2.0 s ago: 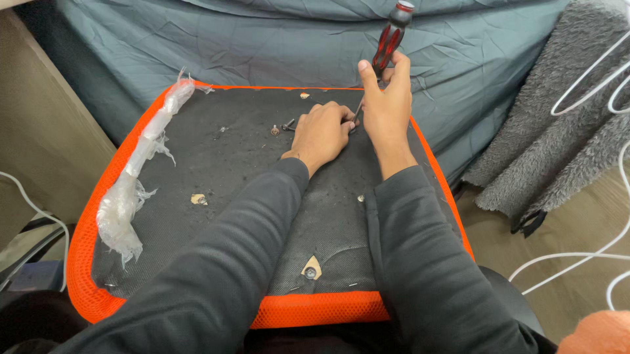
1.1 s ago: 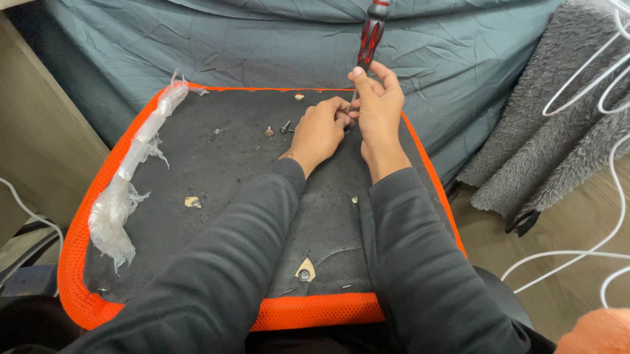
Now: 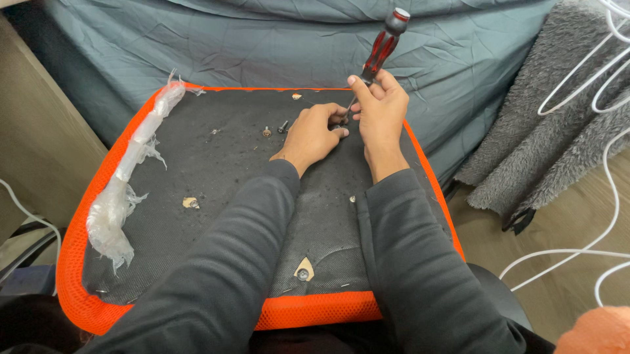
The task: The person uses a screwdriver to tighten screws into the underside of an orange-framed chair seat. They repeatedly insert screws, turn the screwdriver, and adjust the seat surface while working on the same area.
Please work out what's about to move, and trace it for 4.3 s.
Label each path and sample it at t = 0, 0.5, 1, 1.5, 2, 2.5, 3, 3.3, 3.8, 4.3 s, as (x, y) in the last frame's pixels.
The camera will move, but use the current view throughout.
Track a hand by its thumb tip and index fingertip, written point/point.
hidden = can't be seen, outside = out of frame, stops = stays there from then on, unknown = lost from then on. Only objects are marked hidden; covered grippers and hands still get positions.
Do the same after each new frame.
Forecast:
red and black screwdriver: (371, 69) (366, 69) (361, 65) (364, 66) (360, 63) (353, 61) (353, 65) (346, 66) (347, 69) (340, 65)
left hand: (345, 133)/(347, 114) (341, 125)/(347, 114) (336, 118)/(343, 113) (328, 116)/(339, 106) (333, 115)/(340, 112) (337, 116)/(343, 108) (339, 121)/(339, 114) (337, 122)/(336, 117) stops
right hand: (350, 77)/(359, 73) (345, 79)/(356, 67) (344, 75)/(362, 70) (351, 73)/(363, 69) (346, 74)/(357, 69) (342, 75)/(352, 68) (342, 73)/(351, 69) (337, 74)/(346, 67) (343, 76)/(345, 71) (335, 77)/(344, 71)

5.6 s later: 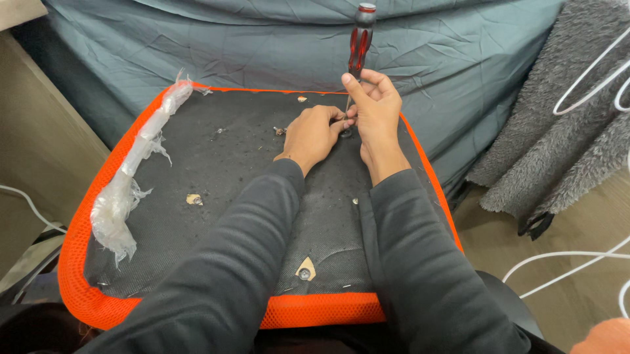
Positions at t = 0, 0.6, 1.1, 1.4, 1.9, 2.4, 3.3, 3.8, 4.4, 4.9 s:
left hand: (347, 122)/(343, 123) (347, 123)/(343, 122) (336, 121)/(344, 118) (343, 122)/(349, 105) (339, 121)/(340, 117) stops
right hand: (345, 77)/(358, 72) (345, 79)/(357, 75) (352, 79)/(356, 78) (358, 80)/(356, 77) (341, 86)/(358, 81) (344, 84)/(354, 78) (347, 79)/(362, 75) stops

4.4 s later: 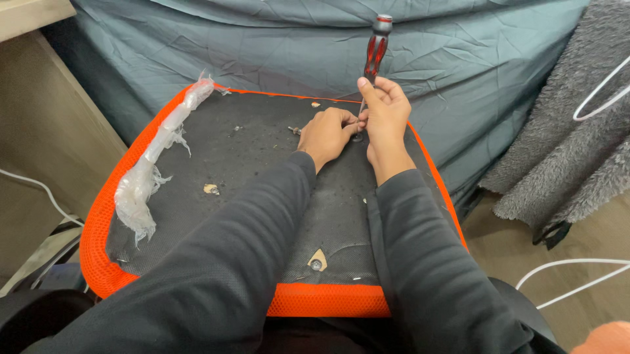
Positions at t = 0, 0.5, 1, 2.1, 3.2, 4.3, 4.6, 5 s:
red and black screwdriver: (371, 73) (373, 76) (363, 74) (375, 79) (384, 85) (408, 92) (402, 91) (397, 91)
left hand: (358, 125)/(355, 126) (355, 127)/(352, 126) (356, 126)/(353, 125) (356, 134)/(355, 132) (359, 148)/(351, 134) (355, 144)/(358, 133) stops
right hand: (361, 81)/(372, 81) (362, 83)/(374, 82) (354, 86)/(366, 82) (364, 87)/(371, 82) (366, 91)/(377, 82) (391, 92)/(406, 90) (385, 95)/(399, 92) (380, 94)/(395, 90)

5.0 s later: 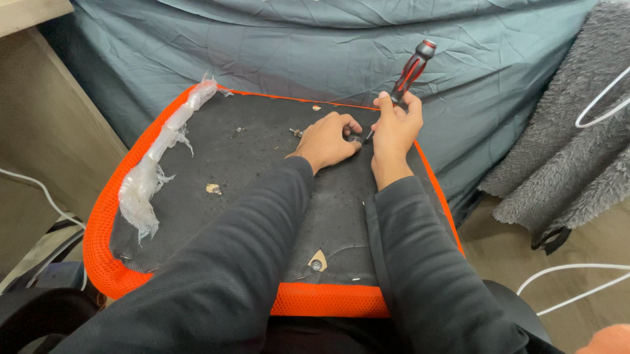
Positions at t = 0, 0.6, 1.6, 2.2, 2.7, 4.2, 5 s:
red and black screwdriver: (399, 91) (390, 88) (397, 100) (400, 102) (402, 102) (419, 106) (419, 106)
right hand: (382, 94)/(397, 91) (375, 93)/(383, 89) (382, 91)/(379, 108) (387, 92)/(381, 109) (389, 93)/(383, 111) (409, 93)/(401, 104) (408, 93)/(401, 104)

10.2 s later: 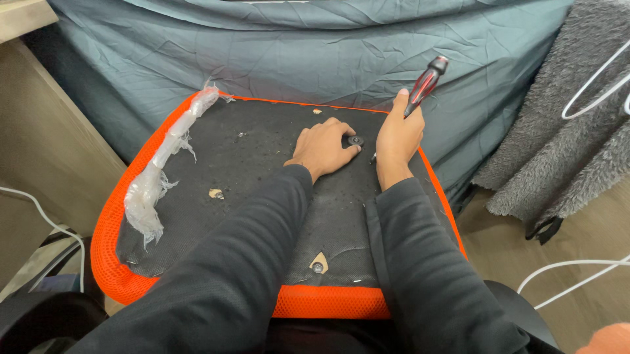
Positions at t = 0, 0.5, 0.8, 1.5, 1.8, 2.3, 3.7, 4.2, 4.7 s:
red and black screwdriver: (411, 105) (395, 113) (360, 107) (342, 147) (331, 150) stops
left hand: (359, 149)/(351, 135) (356, 148)/(340, 135) (340, 114)/(329, 102) (349, 132)/(339, 112) (341, 138)/(342, 123) (355, 148)/(349, 135) (358, 149)/(351, 125) (357, 151)/(342, 146) (359, 151)/(344, 143)
right hand: (406, 87)/(399, 99) (386, 105)/(396, 117) (360, 106)/(365, 111) (356, 133)/(365, 129) (351, 144)/(358, 123) (380, 127)/(380, 116) (368, 123)/(363, 117) (372, 123)/(370, 119) (381, 124)/(379, 125)

